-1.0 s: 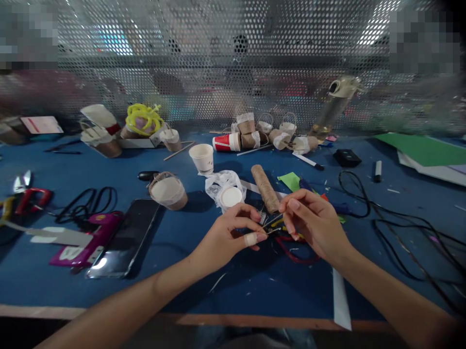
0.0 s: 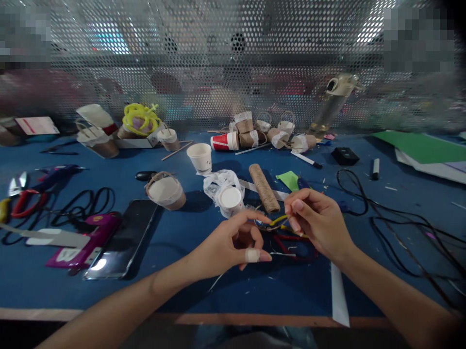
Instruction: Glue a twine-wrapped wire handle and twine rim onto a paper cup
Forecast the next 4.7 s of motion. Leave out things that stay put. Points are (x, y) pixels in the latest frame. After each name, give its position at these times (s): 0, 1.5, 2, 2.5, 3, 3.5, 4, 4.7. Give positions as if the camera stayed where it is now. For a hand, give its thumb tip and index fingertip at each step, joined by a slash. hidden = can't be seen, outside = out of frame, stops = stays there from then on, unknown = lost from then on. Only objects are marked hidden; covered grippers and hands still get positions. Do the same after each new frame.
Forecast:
thin wire handle strands: (278, 253) (269, 246) (266, 230) (266, 228) stops
left hand: (273, 259)/(270, 226) (263, 253)/(261, 230) (257, 237)/(255, 222) (257, 234)/(254, 220) (258, 229)/(264, 231) (257, 225)/(259, 231) stops
right hand: (291, 202)/(294, 209) (280, 221)/(283, 220) (280, 213)/(274, 217) (275, 217)/(276, 220) (274, 225)/(280, 224) (277, 220)/(276, 225) (281, 225)/(283, 215) (278, 219)/(278, 219)

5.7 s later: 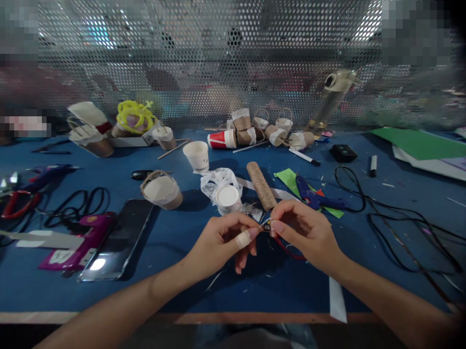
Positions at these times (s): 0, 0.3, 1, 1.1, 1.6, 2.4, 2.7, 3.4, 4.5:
thin wire handle strands: (264, 226) (264, 228) (265, 236) (266, 238) (265, 241) (266, 240) (266, 240) (264, 228) (264, 230)
left hand: (259, 230)/(260, 235) (258, 231)/(259, 236) (261, 242)/(261, 246) (262, 244)/(261, 248) (262, 245)/(265, 251) (261, 248)/(262, 252) (255, 252)/(267, 249) (250, 240)/(259, 234) (258, 234)/(261, 240)
right hand: (272, 224)/(275, 223) (270, 224)/(274, 222) (275, 231)/(271, 231) (275, 233)/(271, 232) (278, 236)/(273, 239) (274, 232)/(272, 231) (275, 234)/(270, 237) (271, 225)/(274, 224) (279, 229)/(271, 226)

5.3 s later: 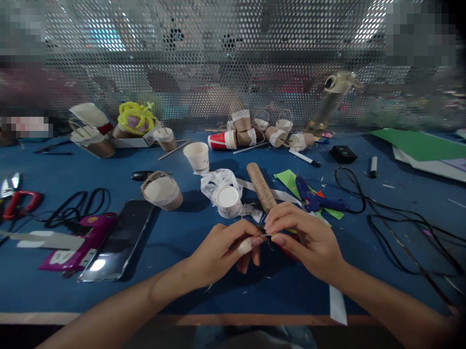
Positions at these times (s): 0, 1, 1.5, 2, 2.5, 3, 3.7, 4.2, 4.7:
left hand: (260, 240)/(260, 248) (262, 246)/(263, 242) (260, 236)/(259, 246) (261, 236)/(261, 244) (260, 233)/(257, 242) (261, 238)/(261, 246) (262, 237)/(263, 239) (262, 239)/(265, 246) (262, 243)/(268, 241)
right hand: (272, 238)/(269, 237) (273, 229)/(272, 228) (274, 227)/(268, 223) (276, 227)/(275, 229) (275, 224)/(272, 223) (278, 227)/(277, 227) (276, 224)/(275, 223) stops

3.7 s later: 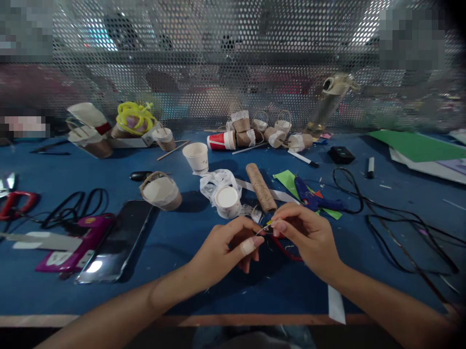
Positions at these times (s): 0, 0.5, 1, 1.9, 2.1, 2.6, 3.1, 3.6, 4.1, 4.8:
left hand: (261, 237)/(262, 239) (261, 239)/(264, 246) (261, 243)/(267, 241) (253, 243)/(265, 232) (251, 238)/(265, 230) (257, 239)/(272, 234) (260, 240)/(268, 233) (255, 234)/(264, 237) (258, 236)/(264, 238) (254, 242)/(268, 235)

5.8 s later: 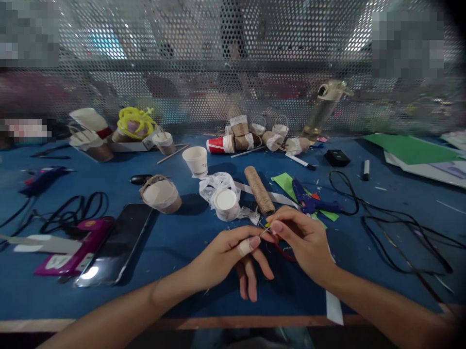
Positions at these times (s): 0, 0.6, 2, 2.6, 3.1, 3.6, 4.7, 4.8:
left hand: (260, 238)/(275, 242) (252, 241)/(268, 234) (260, 239)/(272, 254) (256, 238)/(267, 241) (263, 244)/(274, 261) (251, 244)/(262, 234) (255, 240)/(261, 243) (255, 236)/(262, 247)

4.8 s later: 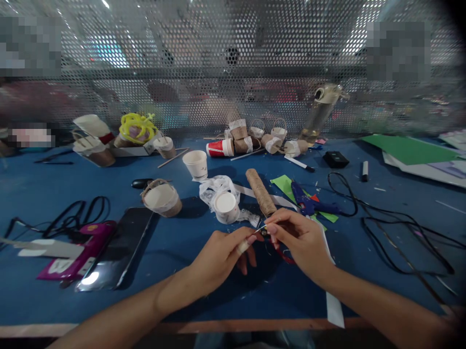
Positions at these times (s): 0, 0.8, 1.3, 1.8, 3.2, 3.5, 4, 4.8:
thin wire handle strands: (261, 229) (260, 234) (260, 231) (263, 239) (261, 232) stops
left hand: (254, 239)/(262, 249) (259, 241)/(268, 261) (252, 242)/(263, 242) (260, 245)/(268, 264) (257, 239)/(266, 253) (257, 242)/(265, 253) (256, 239)/(267, 248) (250, 247)/(259, 239)
right hand: (266, 226)/(266, 226) (265, 227)/(265, 228) (267, 229)/(267, 231) (266, 232)/(269, 236) (266, 228)/(267, 232) (263, 231)/(264, 234) (266, 225)/(265, 228) (269, 222)/(274, 227)

